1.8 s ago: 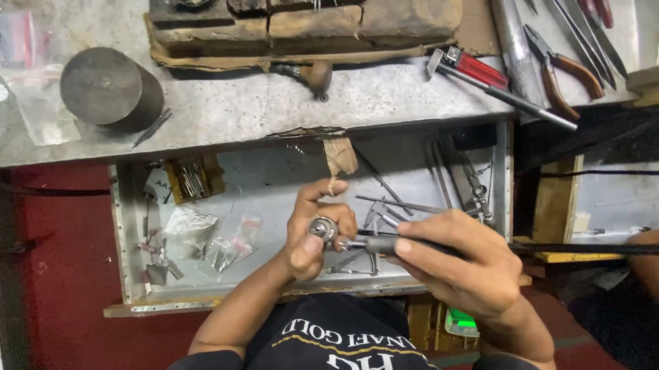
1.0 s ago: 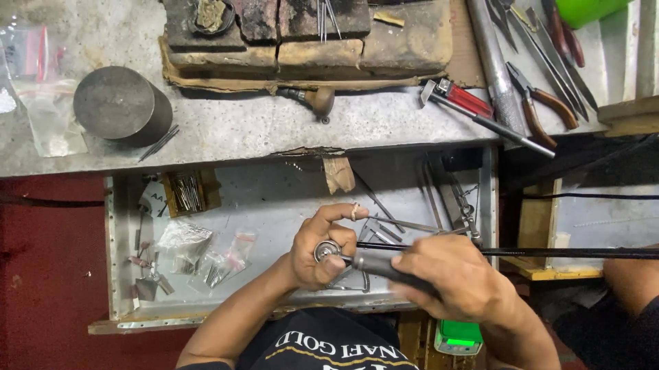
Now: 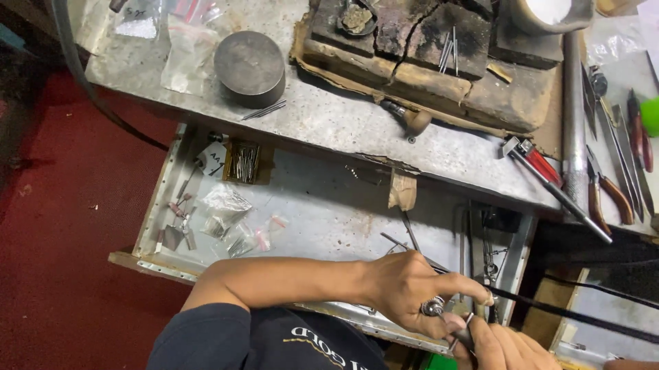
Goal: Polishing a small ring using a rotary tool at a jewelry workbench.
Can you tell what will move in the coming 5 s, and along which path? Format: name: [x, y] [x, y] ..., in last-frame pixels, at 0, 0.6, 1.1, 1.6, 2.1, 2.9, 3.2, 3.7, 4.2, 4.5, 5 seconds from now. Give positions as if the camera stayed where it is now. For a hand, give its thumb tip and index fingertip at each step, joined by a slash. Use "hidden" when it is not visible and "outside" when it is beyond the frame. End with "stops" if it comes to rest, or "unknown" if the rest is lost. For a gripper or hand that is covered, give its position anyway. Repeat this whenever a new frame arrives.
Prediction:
small gold ring: [489, 298] [413, 209] [398, 198] [387, 189] [387, 186] [393, 183] stops
silver rotary tool handpiece: [432, 307] [380, 251] [442, 306] [474, 245] [454, 231] [439, 237] [441, 238] [436, 239] [434, 232] stops
dark-handled chuck key: [465, 335] [421, 284] hidden hidden hidden hidden hidden hidden hidden hidden hidden
left hand: [453, 329]/[483, 292] [413, 256]/[423, 211] [410, 262]/[428, 233] [388, 200]/[388, 188] [389, 200]/[387, 185] [393, 189]/[390, 178] [391, 191]/[389, 181] stops
right hand: [457, 336]/[474, 315] [419, 306]/[434, 293] [442, 336]/[471, 304] [474, 257]/[469, 231] [453, 239]/[445, 210] [423, 231]/[433, 213] [423, 232]/[434, 215] [421, 232]/[428, 219] [419, 226]/[427, 215] [417, 227]/[423, 213] [419, 226]/[429, 212]

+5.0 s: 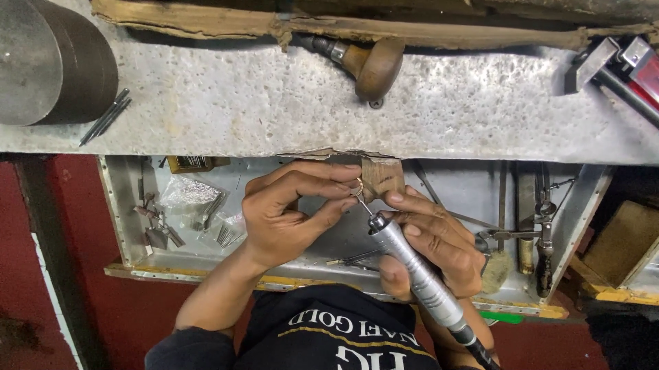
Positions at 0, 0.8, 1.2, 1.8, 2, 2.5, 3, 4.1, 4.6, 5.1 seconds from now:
left hand: [356, 201]/[344, 190] [355, 201]/[344, 190] [353, 202]/[342, 193] [350, 202]/[340, 194] [351, 203]/[340, 193] [347, 203]/[336, 198] [345, 204]/[335, 197] [341, 203]/[331, 198] stops

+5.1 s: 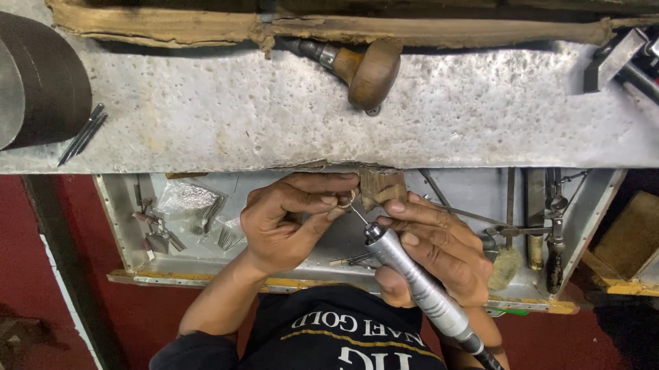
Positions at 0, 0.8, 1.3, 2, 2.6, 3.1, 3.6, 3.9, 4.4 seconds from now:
silver rotary tool handpiece: [417, 281] [417, 280] [418, 278] [412, 286] [415, 283] [429, 281] [433, 282] [437, 281] [432, 278]
left hand: [337, 211]/[328, 208] [338, 211]/[327, 206] [340, 212]/[328, 206] [345, 216]/[330, 210] [342, 215]/[330, 208] [344, 214]/[332, 203] [349, 210]/[343, 196] [354, 204]/[350, 188] [352, 201]/[350, 191]
right hand: [381, 285]/[401, 239] [383, 287]/[404, 238] [383, 285]/[406, 239] [385, 289]/[402, 242] [386, 285]/[402, 238] [399, 283]/[421, 245] [408, 279]/[419, 245] [414, 276]/[426, 246] [411, 278]/[419, 241]

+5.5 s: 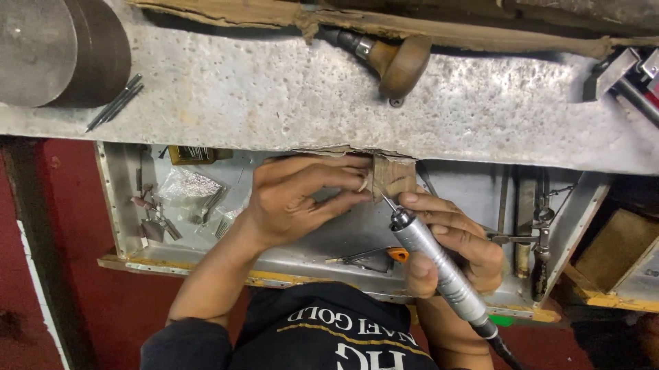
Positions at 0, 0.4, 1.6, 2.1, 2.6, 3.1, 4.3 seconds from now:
left hand: [369, 198]/[358, 182] [365, 197]/[355, 171] [366, 190]/[368, 177] [370, 196]/[369, 177] [351, 177]/[363, 165] [369, 188]/[357, 163] [369, 189]/[361, 172]
right hand: [424, 257]/[438, 231] [425, 257]/[439, 231] [414, 260]/[417, 235] [413, 262]/[418, 236] [415, 259]/[421, 233] [400, 263]/[413, 240] [395, 256]/[413, 233]

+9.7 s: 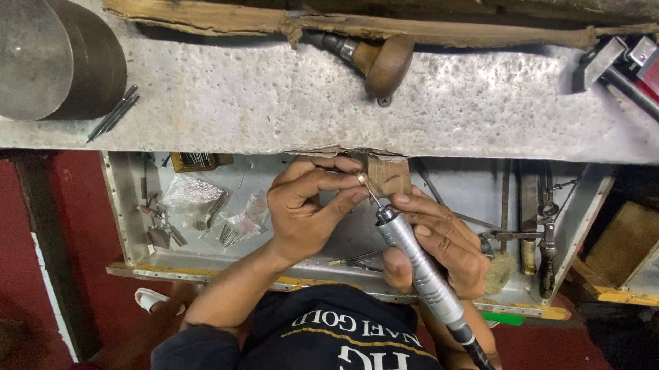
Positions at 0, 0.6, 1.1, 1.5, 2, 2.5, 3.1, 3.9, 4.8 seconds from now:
silver rotary tool handpiece: [419, 265] [419, 265] [418, 265] [419, 265] [420, 265] [419, 265] [420, 265] [427, 268] [403, 267]
right hand: [387, 254]/[403, 233] [387, 257]/[402, 233] [387, 257]/[403, 233] [386, 258]/[403, 233] [390, 257]/[407, 232] [389, 257]/[406, 232] [388, 259]/[403, 234] [402, 259]/[416, 233] [375, 266]/[404, 238]

